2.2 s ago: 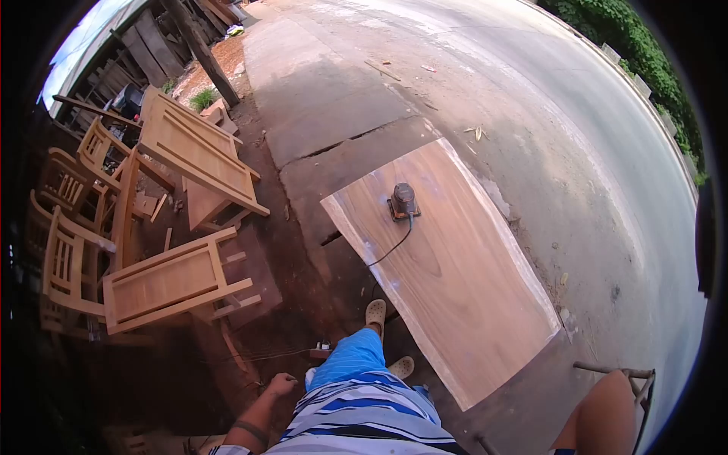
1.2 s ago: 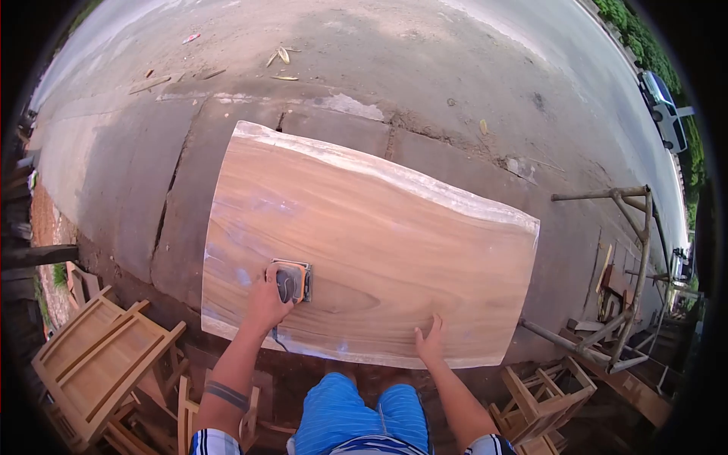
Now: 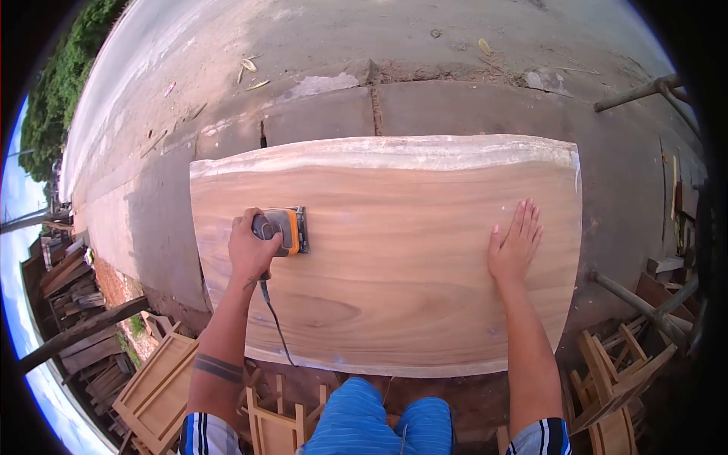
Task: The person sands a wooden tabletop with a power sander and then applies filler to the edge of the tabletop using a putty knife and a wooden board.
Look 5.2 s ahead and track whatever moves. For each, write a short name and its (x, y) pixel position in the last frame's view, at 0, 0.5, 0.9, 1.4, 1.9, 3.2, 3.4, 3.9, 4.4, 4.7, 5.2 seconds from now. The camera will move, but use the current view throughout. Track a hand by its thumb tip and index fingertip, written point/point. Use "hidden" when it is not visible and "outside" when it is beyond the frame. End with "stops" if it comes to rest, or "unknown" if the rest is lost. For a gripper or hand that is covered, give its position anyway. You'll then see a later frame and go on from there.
orange and gray power sander: (283, 232) (312, 214) (331, 223) (336, 226) (335, 227) (357, 225) (311, 216) (328, 229) (336, 218) (310, 204) (306, 189)
left hand: (278, 236)/(261, 215) (314, 219)/(295, 197) (328, 228)/(311, 205) (333, 229)/(315, 205) (333, 237)/(318, 211) (351, 235)/(334, 207) (309, 220)/(287, 203) (326, 234)/(303, 212) (335, 221)/(312, 198) (310, 204)/(286, 185) (306, 185)/(282, 168)

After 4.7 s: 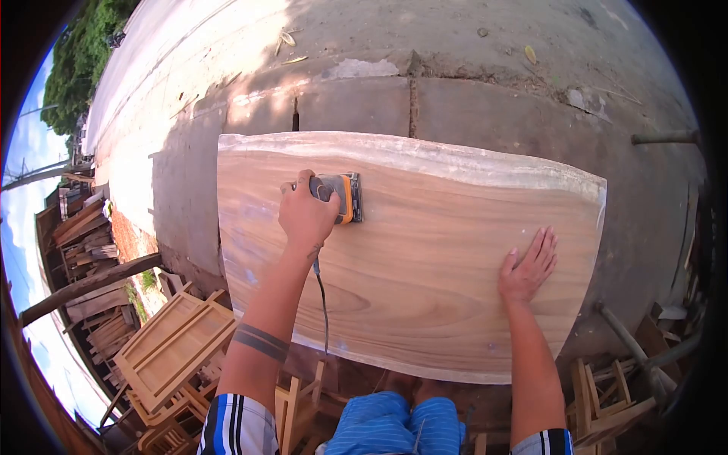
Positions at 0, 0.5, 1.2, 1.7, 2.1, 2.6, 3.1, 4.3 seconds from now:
orange and gray power sander: (336, 198) (334, 182) (332, 184) (413, 210) (324, 200) (331, 261) (262, 281) (237, 287)
left hand: (336, 199)/(314, 177) (334, 180)/(312, 159) (329, 183)/(308, 160) (415, 222)/(407, 191) (321, 197)/(303, 176) (329, 275)/(325, 250) (259, 282)/(242, 267) (237, 287)/(222, 279)

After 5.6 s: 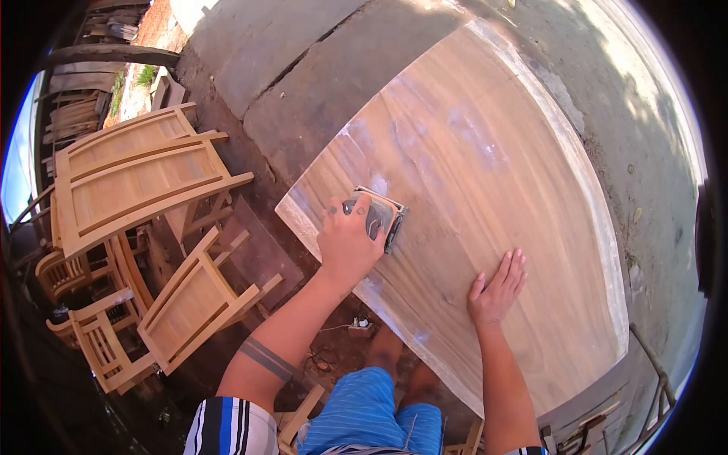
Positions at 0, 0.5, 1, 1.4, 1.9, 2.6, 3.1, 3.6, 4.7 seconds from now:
orange and gray power sander: (377, 220) (369, 219) (366, 173) (395, 251) (367, 208) (375, 219) (370, 167) (421, 219) (370, 189)
left hand: (375, 228)/(364, 195) (369, 227)/(353, 199) (364, 173)/(343, 146) (392, 263)/(390, 233) (365, 209)/(347, 180) (372, 225)/(358, 194) (367, 170)/(347, 143) (419, 239)/(418, 207) (365, 187)/(347, 160)

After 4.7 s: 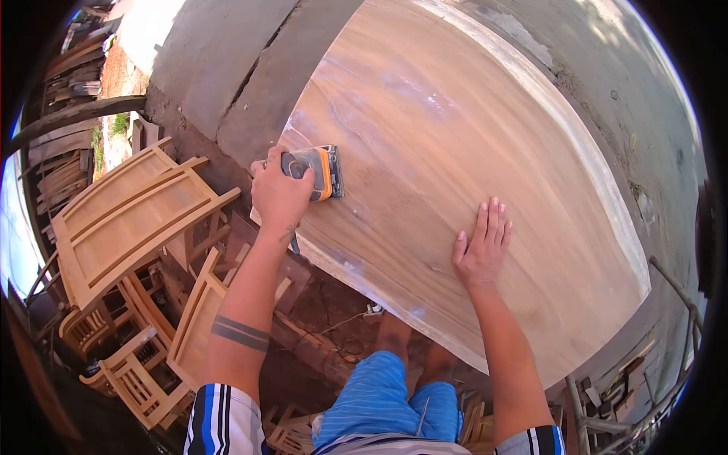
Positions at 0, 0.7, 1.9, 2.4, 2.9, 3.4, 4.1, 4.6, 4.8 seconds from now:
orange and gray power sander: (314, 173) (323, 167) (341, 208) (299, 177) (273, 128) (283, 128) (292, 112) (279, 131) (295, 104)
left hand: (308, 173)/(285, 152) (315, 168)/(291, 145) (347, 224)/(334, 194) (293, 174)/(270, 156) (262, 125)/(239, 113) (273, 126)/(250, 111) (281, 109)/(263, 91) (270, 128)/(252, 111) (282, 101)/(266, 82)
right hand: (464, 233)/(485, 203) (454, 242)/(468, 209) unknown

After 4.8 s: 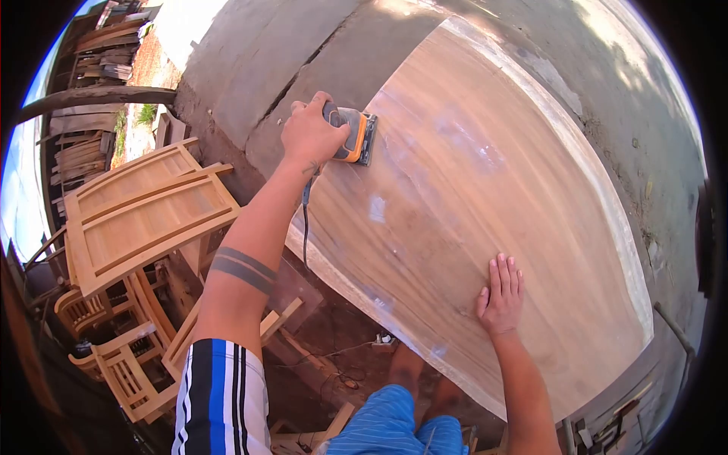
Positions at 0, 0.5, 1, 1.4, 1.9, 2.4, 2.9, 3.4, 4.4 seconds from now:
orange and gray power sander: (351, 135) (335, 146) (316, 193) (341, 150) (349, 140) (342, 224) (328, 172) (354, 178) (382, 246)
left hand: (340, 131)/(324, 107) (326, 142)/(310, 119) (313, 190)/(296, 166) (333, 147)/(318, 122) (340, 136)/(327, 111) (336, 233)/(325, 204) (323, 169)/(300, 149) (347, 175)/(327, 152) (382, 256)/(370, 228)

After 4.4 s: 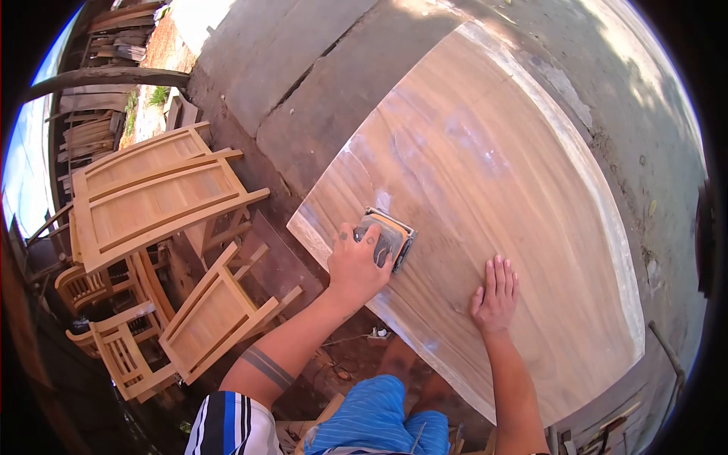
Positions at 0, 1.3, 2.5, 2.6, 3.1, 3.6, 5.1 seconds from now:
orange and gray power sander: (384, 239) (367, 210) (394, 215) (390, 215) (381, 246) (372, 220) (354, 195)
left hand: (384, 248)/(374, 221) (356, 210)/(334, 196) (292, 225)/(299, 228) (293, 221)/(294, 226) (297, 225)/(300, 229) (294, 222)/(301, 229) (297, 218)/(301, 227)
right hand: (483, 288)/(491, 261) (482, 290)/(492, 263) (408, 238)/(401, 187) (405, 236)/(394, 188) (396, 268)/(386, 224) (381, 231)/(375, 202) (361, 201)/(352, 172)

